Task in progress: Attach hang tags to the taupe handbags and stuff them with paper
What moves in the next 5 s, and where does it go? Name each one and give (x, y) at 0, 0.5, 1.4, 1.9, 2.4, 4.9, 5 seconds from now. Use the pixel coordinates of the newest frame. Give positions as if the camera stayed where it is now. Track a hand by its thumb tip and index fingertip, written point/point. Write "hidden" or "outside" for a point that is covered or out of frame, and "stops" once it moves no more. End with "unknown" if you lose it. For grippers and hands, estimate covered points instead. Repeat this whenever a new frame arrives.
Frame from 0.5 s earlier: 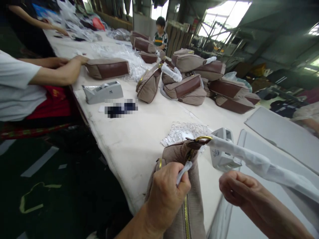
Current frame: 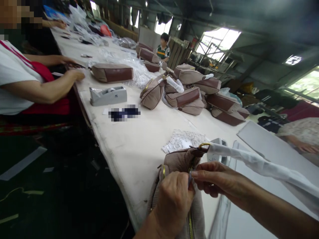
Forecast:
taupe handbag with wrapped strap: (179, 196) (181, 196) (195, 222) (191, 222) (184, 211) (245, 224) (238, 219)
small white paper piece: (190, 178) (191, 180) (188, 186) (180, 193) (174, 201) hidden hidden
left hand: (186, 179)/(191, 185) (189, 180)/(193, 180) (195, 185)/(192, 189) (187, 190)/(179, 195) (182, 191)/(179, 203) (211, 194)/(216, 192) (209, 197)/(214, 195)
right hand: (191, 174)/(198, 184) (194, 175)/(200, 185) (194, 191)/(192, 194) (185, 191)/(184, 196) (186, 190)/(178, 187) unknown

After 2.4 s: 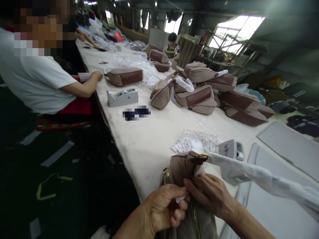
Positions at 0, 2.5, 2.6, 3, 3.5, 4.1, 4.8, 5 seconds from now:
taupe handbag with wrapped strap: (190, 206) (257, 229) (250, 223) (221, 205) (221, 207) (198, 211) (207, 211) (205, 211)
small white paper piece: hidden hidden hidden (199, 148) (199, 150) (197, 157) (194, 173) (189, 175)
left hand: (189, 187)/(186, 199) (220, 195)/(226, 194) (218, 198)/(223, 196) (205, 188)/(209, 186) (212, 191)/(217, 190) (202, 178)/(206, 182) (197, 175)/(194, 179) (192, 175)/(187, 179)

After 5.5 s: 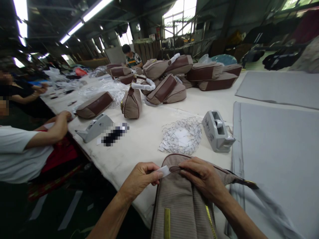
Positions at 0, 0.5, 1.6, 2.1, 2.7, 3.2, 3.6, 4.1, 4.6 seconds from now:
taupe handbag with wrapped strap: (183, 201) (182, 203) (177, 206) (177, 205) (178, 205) (178, 205) (177, 205) (181, 188) (179, 187)
small white paper piece: (163, 172) (168, 170) (168, 166) (168, 165) (170, 170) (175, 170) (172, 170) stops
left hand: (164, 174)/(163, 178) (170, 172)/(170, 175) (173, 168)/(170, 168) (172, 166)/(172, 167) (169, 171)/(174, 170) (170, 172)/(176, 175) (173, 172)/(177, 173) (175, 172)/(170, 179) (175, 171)/(169, 177)
right hand: (182, 171)/(177, 168) (180, 172)/(176, 172) (179, 169)/(173, 158) (175, 167)/(176, 173) (178, 169)/(173, 172) (176, 173)/(176, 174) (178, 174)/(178, 176) (233, 131)/(233, 134) (232, 139)/(238, 142)

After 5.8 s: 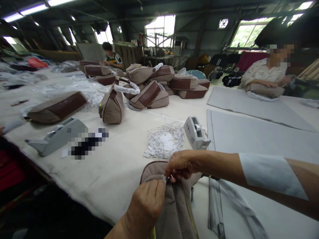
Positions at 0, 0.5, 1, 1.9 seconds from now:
taupe handbag with wrapped strap: (169, 202) (171, 204) (166, 216) (166, 225)
small white paper piece: (164, 179) (161, 180) (160, 179) (154, 187)
left hand: (163, 186)/(165, 186) (163, 187)/(166, 184) (159, 177)/(157, 182) (161, 184)/(157, 190)
right hand: (168, 178)/(172, 180) (163, 177)/(161, 169) unknown

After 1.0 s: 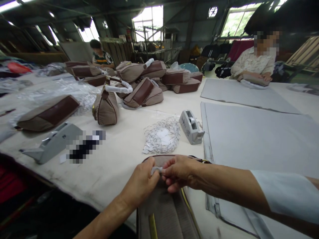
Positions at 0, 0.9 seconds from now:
taupe handbag with wrapped strap: (164, 202) (165, 210)
small white paper piece: (158, 171) (152, 179)
left hand: (156, 169)/(154, 174) (159, 176)/(155, 182)

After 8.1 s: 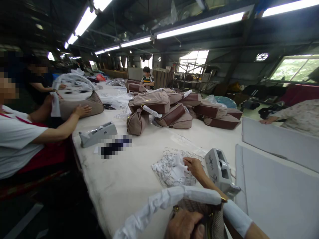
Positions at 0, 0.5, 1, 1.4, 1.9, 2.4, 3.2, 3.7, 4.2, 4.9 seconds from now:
taupe handbag with wrapped strap: hidden (204, 232) outside outside outside outside outside outside outside outside
small white paper piece: (183, 165) (198, 172) outside (182, 233) (184, 228) (186, 230) (198, 208) (189, 208) (191, 213) (185, 211)
right hand: (184, 160)/(183, 164) (197, 164)/(202, 167) outside (215, 217)/(205, 212) (214, 220)/(204, 214) (218, 219)/(207, 214) (212, 218)/(199, 202) (207, 212)/(199, 209) (206, 210)/(197, 206) (205, 204)/(201, 207)

